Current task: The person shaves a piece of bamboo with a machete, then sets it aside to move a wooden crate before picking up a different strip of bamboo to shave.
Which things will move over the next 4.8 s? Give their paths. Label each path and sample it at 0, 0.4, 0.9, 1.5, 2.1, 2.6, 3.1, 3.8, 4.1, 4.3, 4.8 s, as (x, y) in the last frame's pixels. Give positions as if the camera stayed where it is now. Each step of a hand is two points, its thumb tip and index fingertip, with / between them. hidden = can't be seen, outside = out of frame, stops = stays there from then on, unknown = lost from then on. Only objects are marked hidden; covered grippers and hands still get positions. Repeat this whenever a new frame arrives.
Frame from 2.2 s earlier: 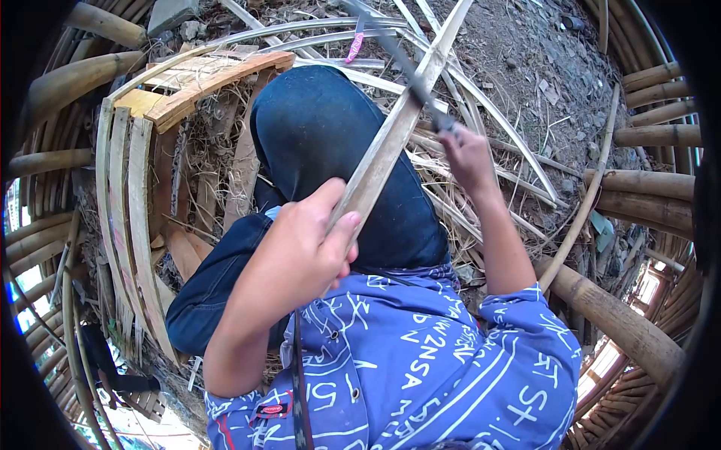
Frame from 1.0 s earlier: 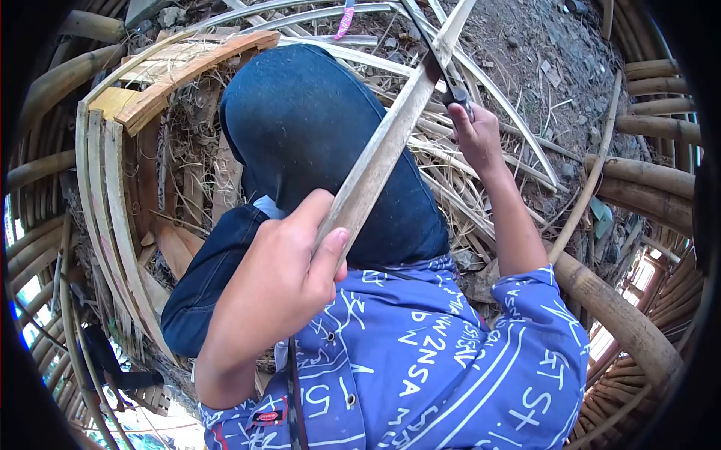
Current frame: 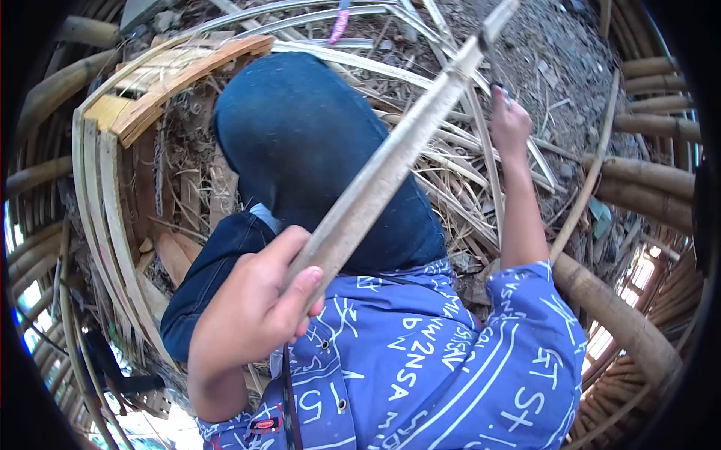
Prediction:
machete: (491, 58) (431, 67) (433, 57) (433, 57) (419, 96) (386, 80) (508, 74) (585, 32) (518, 12) (478, 58) hidden
shorter pale bamboo strip: (403, 144) (410, 149) (405, 150) (413, 153) (442, 142) (426, 147) (435, 142) (514, 57) (497, 53) (475, 49) outside
left hand: (321, 267)/(319, 267) (334, 259)/(333, 253) (329, 260)/(331, 255) (345, 251)/(348, 243) (391, 202)/(384, 199) (380, 204)/(371, 204) (381, 215)/(380, 210) (445, 216)/(423, 176) (192, 354)/(162, 325) (191, 412)/(189, 412) (245, 333)/(252, 329)
right hand: (491, 90)/(492, 116) (465, 122)/(469, 142) (463, 105)/(479, 120) (458, 128)/(452, 164) (437, 178)/(435, 203) (429, 154)/(439, 158) (503, 127)/(488, 152) (513, 72)/(510, 72) (500, 78)/(501, 82) (478, 105)/(482, 105) (484, 120)/(490, 124)

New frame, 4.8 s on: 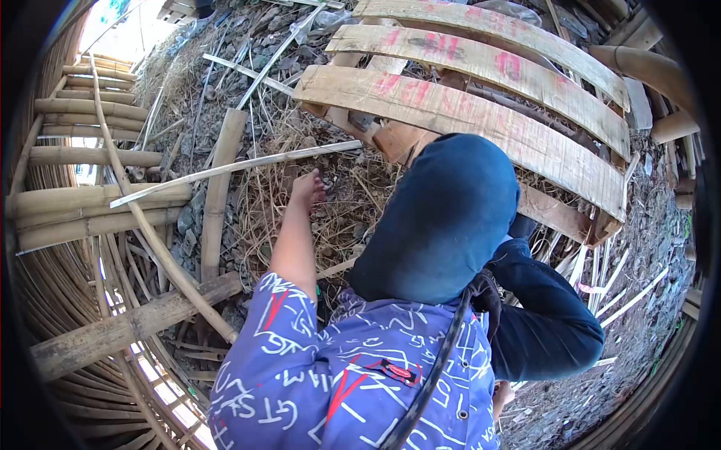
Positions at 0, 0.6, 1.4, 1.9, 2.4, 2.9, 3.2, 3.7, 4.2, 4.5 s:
machete: hidden hidden hidden hidden hidden hidden hidden (617, 387) (629, 418) (629, 414)
shorter pale bamboo strip: (591, 363) (593, 359) (595, 352) (596, 357) (580, 365) (569, 368) (562, 369) (575, 379) stops
long bamboo strip with a knot: (274, 58) (274, 58) (251, 55) (235, 54) (261, 59) (379, 91) (416, 142) (475, 223) (534, 274) (620, 258)
left hand: (317, 166)/(318, 171) (301, 122)/(298, 125) (301, 82)/(301, 90) (241, 117)/(241, 127) (262, 235)/(259, 233) (207, 264)/(202, 256) (167, 233)/(166, 221) (262, 177)/(271, 161) (414, 278)/(388, 255) (529, 280)/(501, 262)
right hand: (504, 379)/(501, 383) (526, 379)/(528, 384) (536, 386)/(536, 389) (529, 371)/(526, 374) (558, 354)/(560, 353) (547, 352)/(548, 352) (544, 355)/(542, 357) (568, 374)/(570, 372) (584, 406)/(585, 404) (594, 409)/(591, 407)

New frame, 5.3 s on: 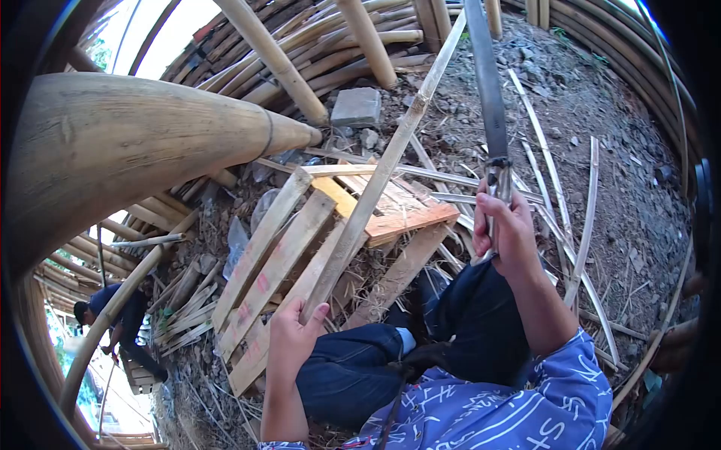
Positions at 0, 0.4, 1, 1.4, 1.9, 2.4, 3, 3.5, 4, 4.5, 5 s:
machete: (491, 101) (463, 121) (441, 165) (595, 192) (580, 249) (594, 232) (530, 201) (482, 218) (485, 221) (572, 234) (472, 237)
long bamboo strip with a knot: (389, 163) (414, 188) (427, 205) (486, 219) (457, 248) (503, 240) (531, 264) (546, 263) (547, 263) (550, 257) (541, 261)
left hand: (327, 303)/(309, 316) (338, 304)/(318, 310) (348, 316)/(326, 324) (393, 328)/(370, 330) (389, 328)/(371, 334) (402, 339)/(383, 337) (427, 345)/(405, 338) (451, 338)/(432, 328) (455, 337)/(432, 332) stops
right hand: (483, 192)/(481, 191) (470, 208)/(472, 210) (450, 250)/(448, 260) (551, 262)/(561, 254) (535, 309)/(547, 304) (547, 303)/(554, 302) (540, 288)/(542, 300) (522, 306)/(533, 308) (527, 303)/(542, 305) (569, 282)/(564, 293) (524, 307)/(542, 306)

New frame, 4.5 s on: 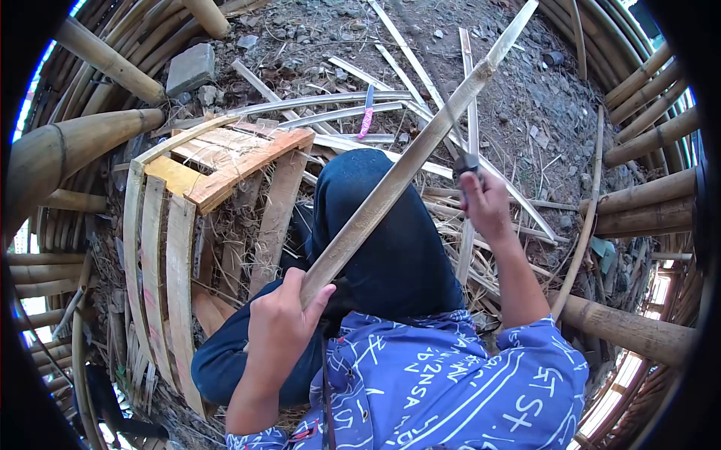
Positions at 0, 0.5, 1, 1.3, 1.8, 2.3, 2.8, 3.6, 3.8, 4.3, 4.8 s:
machete: (448, 115) (311, 154) (503, 86) (468, 116) (324, 126) (313, 144) (495, 82) (446, 159) (443, 158) (480, 138) (503, 91)
long bamboo strip with a knot: (422, 146) (412, 154) (404, 161) (414, 154) (413, 142) (428, 168) (404, 200) (396, 128) (413, 113) (411, 131) (371, 190)
left hand: (331, 285)/(303, 285) (335, 286)/(306, 287) (324, 300)/(295, 305) (329, 290)/(302, 301) (332, 296)/(316, 303) (359, 287)/(337, 297) (345, 294)/(325, 307) (329, 298)/(307, 312) (328, 291)/(303, 304) (307, 329)/(275, 340) (279, 398)/(248, 389)
right hand: (461, 170)/(461, 185) (410, 216)/(436, 207) (497, 118)/(501, 143) (448, 171)/(461, 183) (435, 193)/(440, 187) (429, 200)/(437, 196) (492, 163)/(498, 173) (431, 195)/(432, 206) (424, 198)/(425, 208) (440, 179)/(439, 189) (447, 162)/(451, 171)

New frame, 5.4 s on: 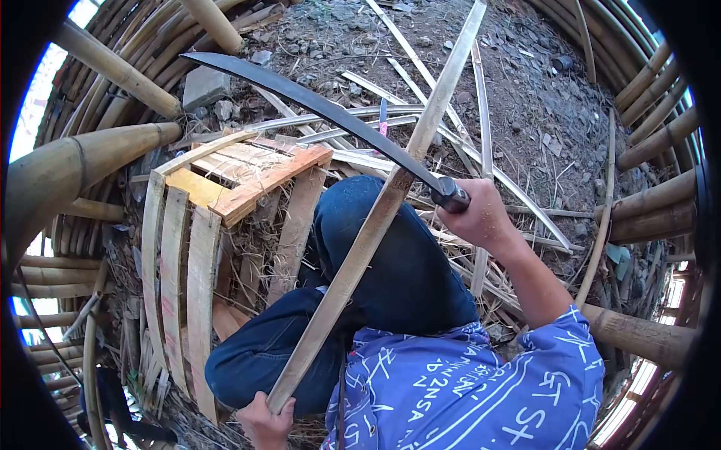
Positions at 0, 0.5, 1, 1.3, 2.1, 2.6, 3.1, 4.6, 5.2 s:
machete: (338, 116) (339, 125) (338, 137) (407, 71) (434, 84) (350, 88) (491, 45) (460, 65) (446, 130)
long bamboo strip with a knot: (391, 200) (401, 195) (397, 196) (397, 194) (369, 216) (387, 222) (402, 227) (416, 248) (404, 261)
left hand: (298, 396)/(268, 407) (302, 401)/(271, 410) (299, 400)/(274, 403) (295, 401)/(273, 403) (282, 413)/(262, 415) unknown
right hand: (445, 205)/(452, 203) (447, 181)/(453, 178) (448, 165)/(453, 159) (460, 135)/(467, 138) (456, 173)/(465, 182) (446, 149)/(455, 152) (492, 106)/(498, 119) (500, 114)/(514, 117) (483, 184)/(494, 190)

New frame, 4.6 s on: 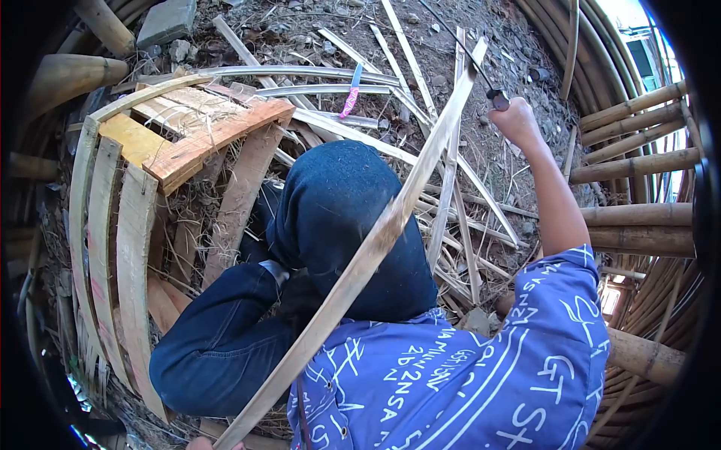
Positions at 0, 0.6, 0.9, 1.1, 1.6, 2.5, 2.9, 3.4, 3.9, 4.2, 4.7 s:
machete: (464, 51) (448, 112) (427, 86) (438, 84) (419, 101) (442, 86) (342, 119) (288, 135) (483, 71) (443, 121) (395, 52)
long bamboo strip with a knot: (385, 231) (366, 242) (371, 237) (382, 231) (406, 227) (388, 218) (415, 176) (420, 186) (413, 193) (426, 174) (410, 166)
left hand: (251, 421)/(222, 434) (243, 420)/(214, 435) (231, 425)/(207, 439) (235, 421)/(212, 436) (228, 418)/(213, 418) (308, 350)/(281, 359) (344, 286)/(312, 300) (353, 285)/(327, 304) (344, 295)/(318, 319) (346, 287)/(321, 307) (346, 304)/(318, 329)
right hand: (493, 109)/(503, 115) (476, 177)/(484, 185) (470, 178)/(476, 180) (474, 176)/(479, 180) (461, 197)/(466, 194) (450, 211)/(452, 207) (421, 251)/(431, 253) (423, 216)/(429, 211) (486, 151)/(489, 157) (457, 186)/(459, 187) (460, 134)/(463, 140)

